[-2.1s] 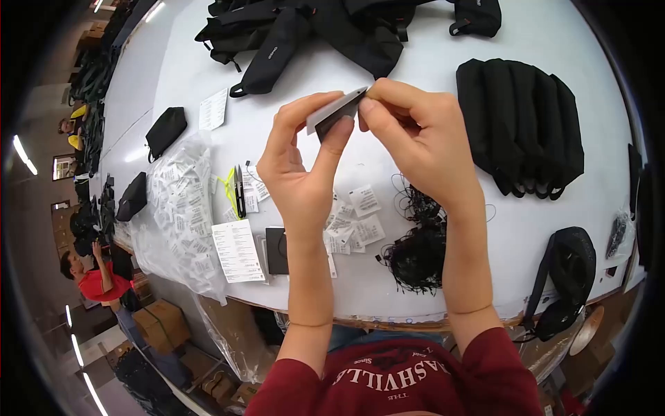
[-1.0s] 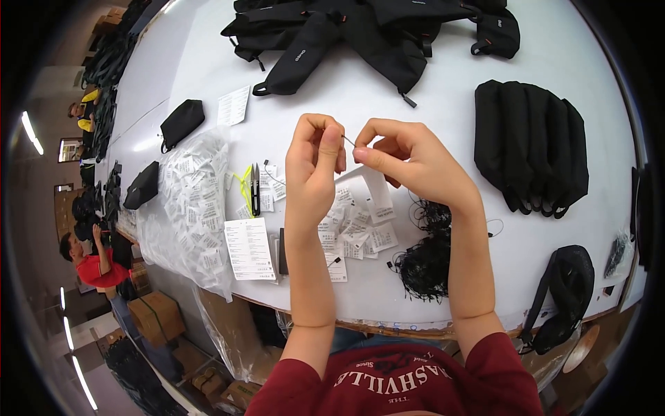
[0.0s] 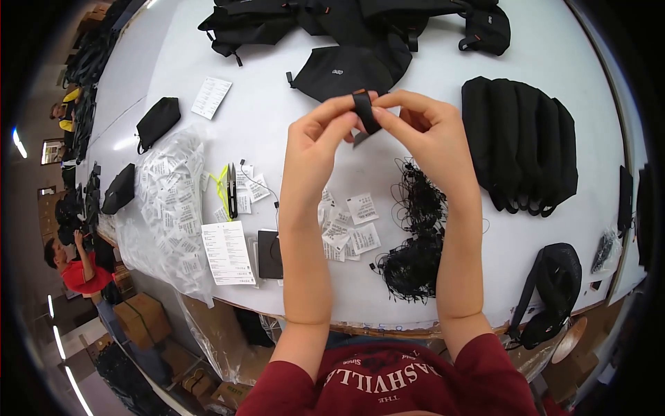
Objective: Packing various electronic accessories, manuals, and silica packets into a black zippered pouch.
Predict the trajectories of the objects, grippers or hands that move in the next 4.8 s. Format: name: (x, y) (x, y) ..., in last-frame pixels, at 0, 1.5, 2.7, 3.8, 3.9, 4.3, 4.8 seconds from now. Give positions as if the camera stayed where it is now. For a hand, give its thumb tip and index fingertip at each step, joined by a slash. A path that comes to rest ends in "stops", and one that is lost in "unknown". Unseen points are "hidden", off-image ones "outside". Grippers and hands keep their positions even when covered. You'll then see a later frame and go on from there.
black zippered OSMO pouch: (348, 72) (345, 84) (347, 97) (375, 103) (374, 106) (345, 78) (333, 89)
black and white hang tags on a string: (364, 136) (398, 152) (374, 156) (442, 185) (441, 187) (387, 102) (434, 119)
left hand: (354, 106)/(367, 98) (388, 126)/(382, 129) (328, 125)/(325, 123) (348, 128)/(353, 114) (349, 129)/(350, 116) (340, 112)/(321, 111) (320, 109)/(305, 112)
right hand: (379, 111)/(376, 109) (396, 109)/(398, 96) (370, 129)/(379, 91) (431, 103)/(414, 92) (428, 112)/(413, 87) (384, 152)/(408, 61) (407, 117)/(426, 92)

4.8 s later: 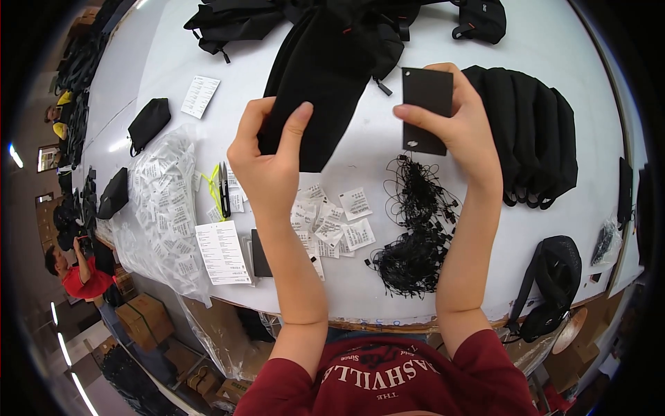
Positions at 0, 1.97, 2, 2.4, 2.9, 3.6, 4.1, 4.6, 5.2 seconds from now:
black zippered OSMO pouch: (317, 85) (354, 128) (351, 129) (338, 132) (342, 131) (359, 126) (353, 131) (311, 120) (369, 152)
black and white hang tags on a string: (426, 111) hidden hidden (351, 129) (352, 131) hidden hidden hidden hidden
white silica gel packet: hidden hidden hidden (313, 195) (297, 111) (367, 122) hidden hidden hidden
left hand: (305, 106)/(290, 110) (350, 143)/(337, 129) (345, 144)/(335, 132) (313, 187)/(300, 177) (284, 120)/(273, 124) (357, 137)/(350, 128) (349, 118)/(342, 102) (277, 102)/(277, 86) (360, 104)/(370, 105)
right hand: (397, 111)/(417, 83) (366, 118)/(373, 113) (365, 116)/(373, 112) (369, 113)/(385, 110) (369, 116)/(383, 108) (399, 84)/(409, 85) (373, 126)/(381, 111) (369, 107)/(370, 108) (401, 72)/(412, 72)

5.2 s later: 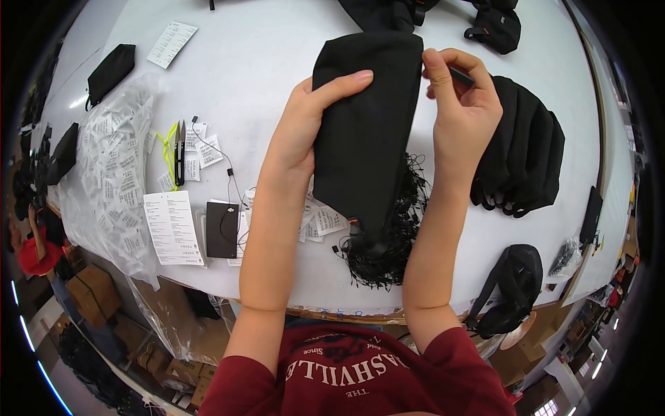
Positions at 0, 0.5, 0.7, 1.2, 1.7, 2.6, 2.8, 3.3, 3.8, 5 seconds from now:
black zippered OSMO pouch: (364, 130) (355, 141) (346, 125) (260, 99) (273, 80) (342, 91) (355, 112) (609, 194) (554, 170) (564, 166)
left hand: (368, 75)/(373, 79) (371, 96)/(367, 91) (342, 70)/(351, 70) (234, 53)/(256, 54) (212, 51)/(236, 43) (257, 56)/(247, 32) (258, 72)/(268, 57) (313, 62)/(308, 20) (354, 116)/(356, 96) (378, 139)/(374, 134)
right hand: (424, 53)/(433, 57) (425, 53)/(429, 59) (381, 68)/(387, 71) (300, 163)/(312, 155) (327, 119)/(334, 74) (418, 111)/(449, 50) (447, 149)/(448, 99) (589, 222)/(600, 233) (550, 192)/(547, 189) (558, 120)/(544, 94)

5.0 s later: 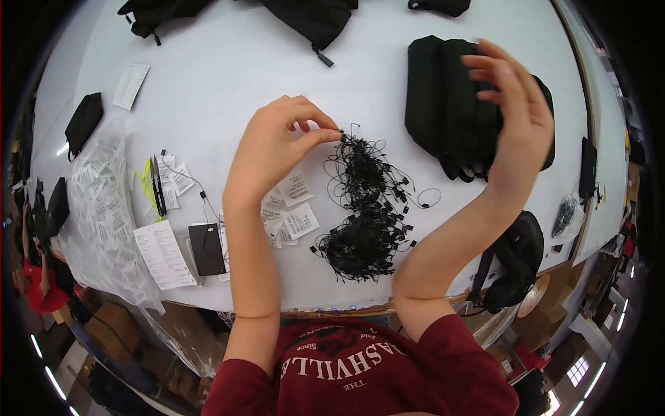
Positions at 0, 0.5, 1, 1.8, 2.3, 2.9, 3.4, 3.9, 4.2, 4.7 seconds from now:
black tag string with lock: (344, 135) (309, 127) (311, 132) (326, 131) (348, 146) (408, 128) (358, 46) (354, 50) (344, 48) (367, 105)
stack of white printed cards: (164, 255) (164, 255) (164, 255) (164, 255) (165, 253) (228, 128) (213, 125) stops
black and white hang tags: hidden hidden hidden hidden hidden hidden (313, 69) (305, 76) (300, 77) (320, 152)
left hand: (331, 135)/(328, 130) (304, 141)/(297, 140) (301, 140)/(290, 143) (202, 229)/(145, 222) (192, 251)/(141, 241) (253, 140)/(195, 99) (328, 65)/(309, 42) (319, 74)/(317, 55) (312, 75)/(312, 52) (303, 123)/(327, 116)
right hand: (518, 70)/(496, 45) (306, 84)/(302, 118) (308, 112)/(325, 157) (437, 55)/(432, 99) (404, 58)/(396, 98) (437, 52)/(412, 82) (369, 56)/(365, 75) (358, 60)/(362, 78) (342, 63)/(351, 66) (356, 116)/(372, 112)

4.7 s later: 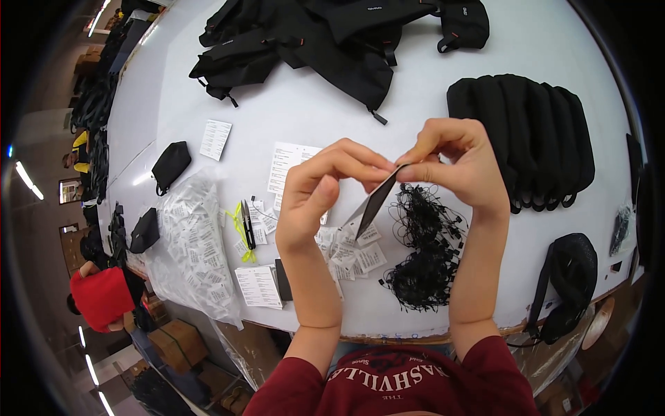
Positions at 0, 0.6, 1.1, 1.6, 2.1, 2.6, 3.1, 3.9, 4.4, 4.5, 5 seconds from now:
black tag string with lock: (403, 165) (389, 148) (402, 114) (448, 91) (433, 96) (413, 133) (438, 133) (424, 140) (410, 148) (408, 158) (393, 161)
black and white hang tags: (372, 204) (379, 198) (400, 145) (434, 123) (422, 132) (425, 155) (432, 162) (383, 190) (404, 180) (397, 188) (390, 207)
black zippered OSMO pouch: (372, 16) (372, 16) (372, 16) (397, 7) (339, 83) (335, 141) (350, 141) (350, 139) (358, 145) (353, 143) (351, 140)
black zippered pouch with orange tab: (353, 73) (353, 73) (353, 73) (353, 73) (379, 35) (380, 81) stops
black zippered pouch with orange tab: hidden hidden (316, 27) (316, 27) (274, 46) (289, 100) stops
left hand: (357, 186)/(375, 178) (381, 156)/(381, 152) (324, 67)/(325, 76) (370, 23)/(348, 35) (330, 86)/(309, 69) (385, 177)/(391, 141) (396, 171)/(403, 156) (376, 155)/(373, 151) (373, 159)/(369, 148) (380, 159)/(375, 151) (384, 168)/(378, 160)
right hand: (397, 174)/(410, 169) (386, 153)/(394, 153) (409, 123)/(404, 131) (454, 103)/(448, 113) (439, 105)/(431, 115) (424, 121)/(422, 128) (445, 150)/(449, 155) (400, 163)/(401, 154) (444, 127)/(435, 111) (432, 139)/(420, 124) (401, 155)/(392, 137)

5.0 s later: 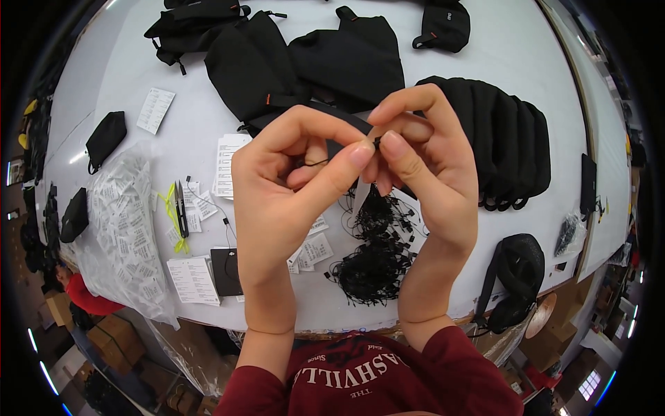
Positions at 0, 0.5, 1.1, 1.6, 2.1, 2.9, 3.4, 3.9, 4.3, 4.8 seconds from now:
black tag string with lock: (374, 144) (371, 148) (374, 149) (383, 148) hidden hidden hidden hidden (445, 66) (472, 155)
black and white hang tags: (363, 194) (359, 194) (364, 193) (360, 189) (392, 192) (379, 232) (399, 227) (399, 133) (527, 100) (460, 87)
black zippered OSMO pouch: (332, 112) (324, 120) (331, 118) (328, 117) (318, 138) (361, 147) (384, 145) (290, 74) (303, 120) (351, 192)
left hand: (362, 151)/(355, 141) (361, 154)/(354, 147) (360, 150)/(352, 145) (365, 148)/(355, 134) (373, 217)/(368, 203) (333, 178)/(348, 145) (344, 174)/(372, 152) (267, 101)/(243, 112) (262, 133)/(247, 129) (317, 203)/(313, 185)
right hand: (385, 138)/(376, 116) (376, 144)/(386, 117) (377, 149)/(389, 126) (390, 139)/(400, 121) (391, 154)/(393, 140) (405, 142)/(413, 146) (444, 144)/(436, 149) (374, 152)/(364, 149) (564, 165)/(512, 79) (469, 93)/(449, 101)

